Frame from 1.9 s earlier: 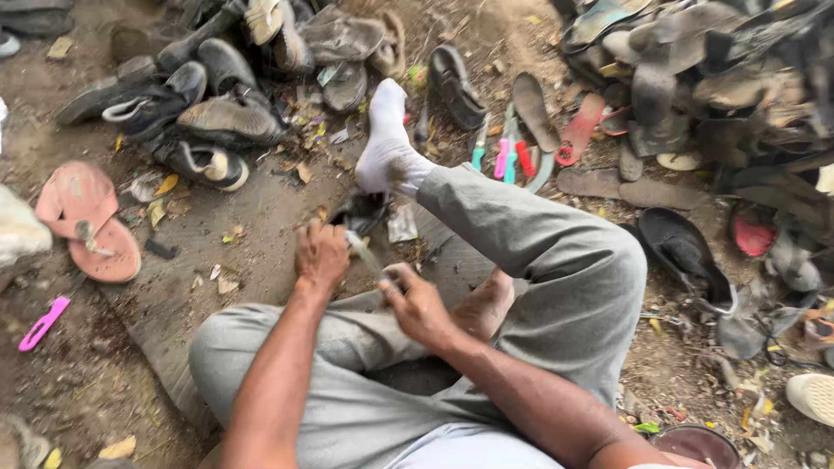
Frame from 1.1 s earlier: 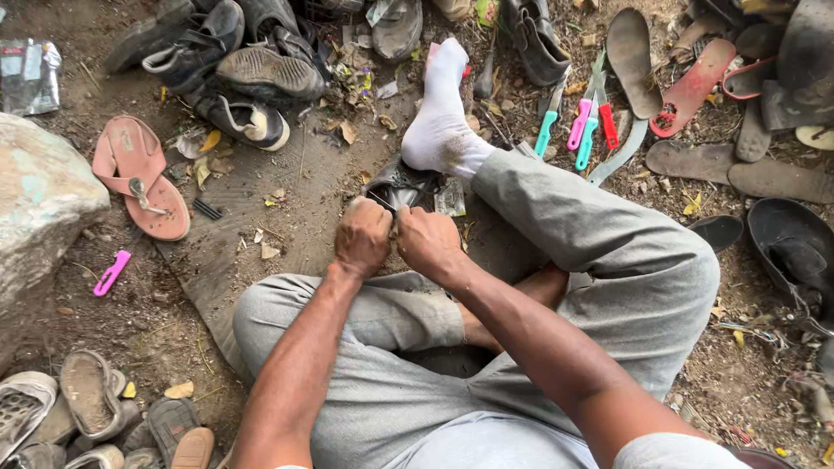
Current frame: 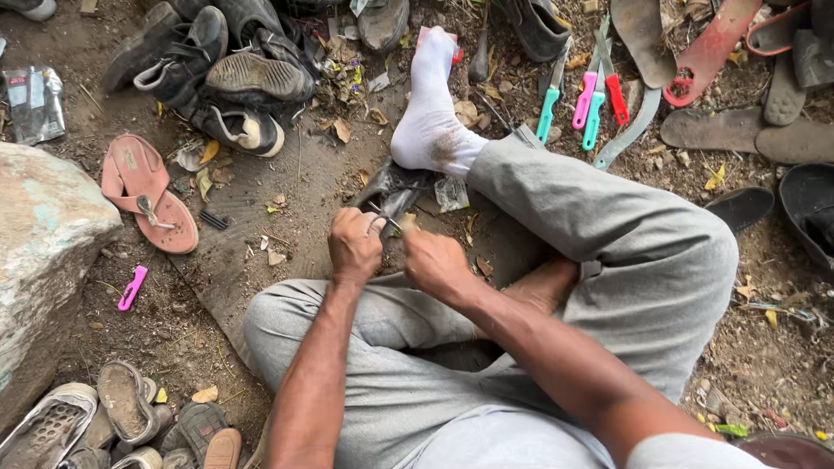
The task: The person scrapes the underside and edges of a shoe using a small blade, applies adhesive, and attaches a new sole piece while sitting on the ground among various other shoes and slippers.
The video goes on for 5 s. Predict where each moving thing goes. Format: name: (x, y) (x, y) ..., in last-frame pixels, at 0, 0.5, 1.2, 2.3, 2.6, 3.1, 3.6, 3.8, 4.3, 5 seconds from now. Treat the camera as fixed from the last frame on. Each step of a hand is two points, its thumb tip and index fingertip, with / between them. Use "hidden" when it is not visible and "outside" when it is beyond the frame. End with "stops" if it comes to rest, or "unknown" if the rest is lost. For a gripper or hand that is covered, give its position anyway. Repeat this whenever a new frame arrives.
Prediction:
blue-handled knife: (388, 219) (427, 251) (453, 270) (454, 208) (441, 205) (433, 202) (429, 213) (421, 217) (431, 229) (435, 251)
black leather shoe: (390, 193) (405, 199) (435, 211) (363, 225) (360, 227) (362, 226) (372, 207) (370, 199) (394, 188) (401, 211)
left hand: (378, 218)/(376, 225) (403, 221)/(400, 220) (444, 231)/(445, 227) (442, 194)/(433, 193) (432, 181)/(420, 183) (417, 169)/(409, 172) (397, 167)/(398, 173) (386, 158)/(387, 167) (412, 213)/(403, 201) (414, 186)/(407, 190)
right hand: (412, 250)/(411, 240) (426, 263)/(427, 265) (451, 271)/(454, 268) (454, 212)/(456, 204) (444, 212)/(446, 206) (433, 208)/(433, 200) (433, 222)/(433, 219) (425, 229)/(427, 230) (437, 239)/(439, 233) (436, 258)/(439, 254)

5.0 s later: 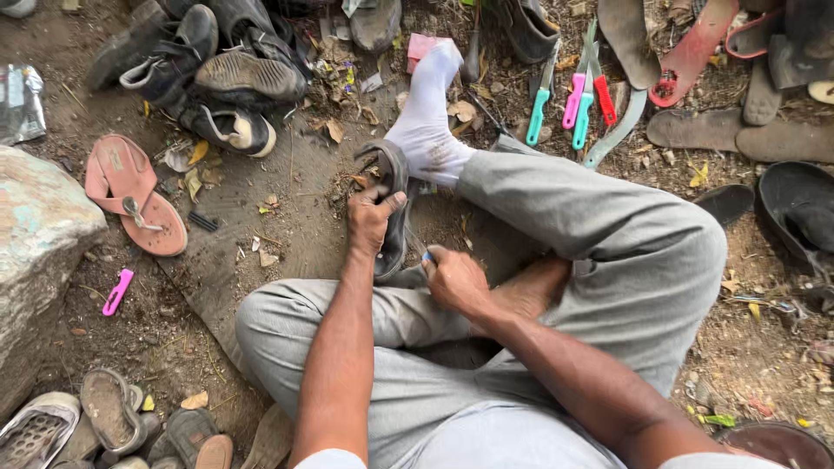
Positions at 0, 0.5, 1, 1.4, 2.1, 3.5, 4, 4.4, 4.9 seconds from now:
blue-handled knife: (424, 254) (422, 290) (434, 256) (443, 261) (426, 260) hidden hidden (418, 250) (447, 261)
black leather shoe: (390, 215) (385, 208) (383, 187) (392, 190) (407, 215) (394, 232) (381, 250) (383, 267) (389, 268)
left hand: (402, 190)/(395, 194) (409, 199)/(390, 198) (399, 188)/(379, 193) (404, 183)/(389, 193) (384, 192)/(384, 198) (381, 196)/(372, 201) (351, 218)/(339, 219) (364, 248)/(349, 244) (372, 260)/(361, 262)
right hand: (424, 260)/(427, 257) (421, 299)/(424, 295) (429, 261)/(434, 259) (443, 267)/(446, 264) (421, 266)/(428, 267) (415, 220)/(406, 205) (426, 257)/(411, 240) (431, 262)/(428, 258) (486, 278)/(458, 260)

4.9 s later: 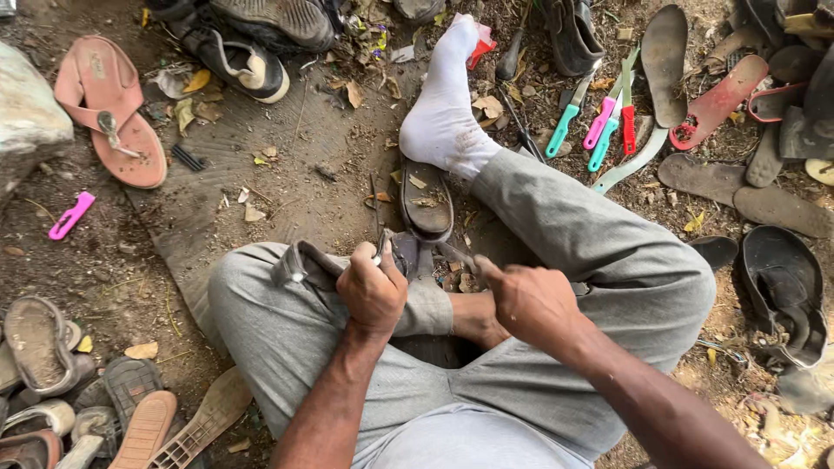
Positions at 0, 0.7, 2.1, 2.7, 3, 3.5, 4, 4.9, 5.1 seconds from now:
blue-handled knife: (463, 258) (482, 267) (474, 243) (465, 244) (467, 246) (438, 250) (472, 234) (425, 230) (421, 236)
black leather shoe: (404, 254) (404, 256) (358, 167) (420, 201) (415, 196) (311, 49) hidden hidden hidden
dark shoe sole: (426, 199) (426, 199) (426, 199) (426, 199) (426, 199) (426, 199) (445, 213) hidden hidden
left hand: (388, 242)/(375, 241) (389, 247)/(372, 246) (343, 144)/(324, 154) (425, 240)/(421, 190) (408, 209)/(412, 187) outside (489, 153)/(467, 128) (166, 265)/(171, 250) (268, 124)/(234, 103)
right hand: (500, 284)/(473, 260) (510, 290)/(489, 275) (488, 264)/(481, 237) (472, 253)/(465, 233) (474, 257)/(464, 235) (459, 269)/(447, 247) (478, 247)/(473, 227) (434, 251)/(431, 228) (423, 252)/(422, 230)

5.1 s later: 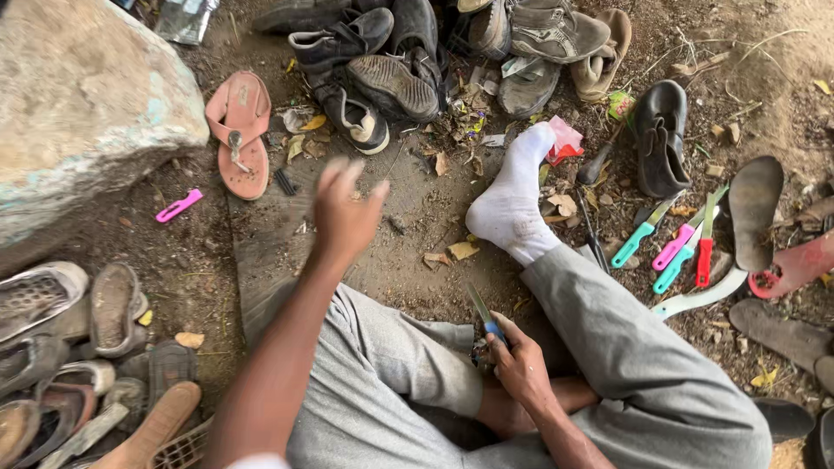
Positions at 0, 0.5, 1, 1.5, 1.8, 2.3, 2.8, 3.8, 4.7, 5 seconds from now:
blue-handled knife: (487, 319) (486, 304) (506, 316) (490, 366) (491, 309) (448, 262) (462, 280) (477, 362) (476, 367) (531, 346)
dark sneaker with white trim: (352, 116) (321, 166) (404, 217) (446, 220) (442, 220) (447, 233) (446, 235) (476, 270) (477, 272) (485, 284)
left hand: (380, 194)/(356, 171) (288, 193)/(295, 193) (382, 277)/(362, 258) (431, 249)/(425, 252) (426, 248)/(424, 250) (434, 260)/(435, 265) (440, 263)/(429, 270) (480, 284)/(475, 288) (456, 273)/(463, 270) (453, 321)/(478, 313)
right hand: (488, 336)/(489, 313) (488, 322)/(487, 302) (509, 334)/(511, 310) (502, 397)/(506, 355) (498, 334)/(500, 308) (463, 299)/(462, 281) (467, 310)/(465, 300) (472, 375)/(472, 368) (463, 387)/(478, 367) (516, 364)/(515, 348)

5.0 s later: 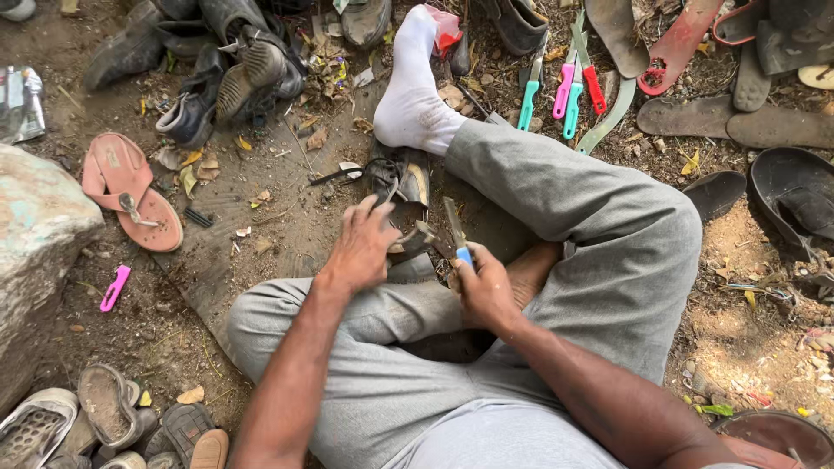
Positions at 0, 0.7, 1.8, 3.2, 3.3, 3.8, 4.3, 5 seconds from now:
blue-handled knife: (459, 240) (474, 220) hidden (415, 212) stops
dark sneaker with white trim: (401, 206) (349, 139) (349, 149) (346, 193) (351, 189) (335, 189) (331, 165) (299, 160)
cream sneaker sole: hidden hidden hidden hidden hidden (392, 209) (393, 243) (381, 248)
left hand: (380, 249)/(396, 231) (410, 167)/(406, 175) (389, 166)/(385, 164) (368, 163)/(373, 171) (354, 154)/(358, 164) (318, 105)/(308, 108) (283, 112)/(253, 113) (335, 199)/(303, 193)
right hand: (456, 262)/(452, 250) (470, 243)/(466, 231) (399, 201)/(401, 203) (381, 216)/(396, 170) (387, 226)/(393, 179) (397, 219)/(394, 214) (425, 261)/(425, 258) (428, 263)/(426, 260)

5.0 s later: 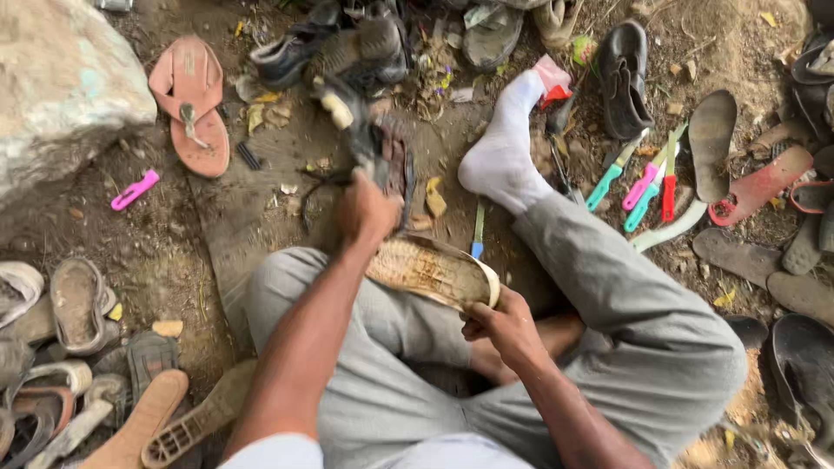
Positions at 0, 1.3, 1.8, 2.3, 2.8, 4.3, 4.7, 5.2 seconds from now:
blue-handled knife: (478, 237) (478, 237) (478, 237) (478, 237) (478, 237) (473, 267) (465, 216) (461, 218)
dark sneaker with white trim: (374, 150) (385, 150) (460, 186) hidden hidden hidden hidden hidden
cream sneaker sole: (430, 271) (295, 232) hidden hidden hidden hidden hidden hidden
black leather lace-up shoe: (624, 81) (624, 81) (624, 81) (624, 81) (624, 81) (436, 188) stops
left hand: (396, 201)/(362, 182) (382, 163)/(370, 160) (441, 195)/(440, 204) (387, 162)/(402, 174) (427, 170)/(422, 180) (428, 218)/(431, 197) (435, 212)/(428, 204) (436, 209)/(432, 200)
right hand: (474, 304)/(470, 299) (392, 368)/(391, 334) (468, 180)/(459, 174) (616, 161)/(617, 157) (625, 129)/(674, 109) (487, 292)/(495, 293) (479, 245)/(479, 230) (472, 243)/(472, 240)

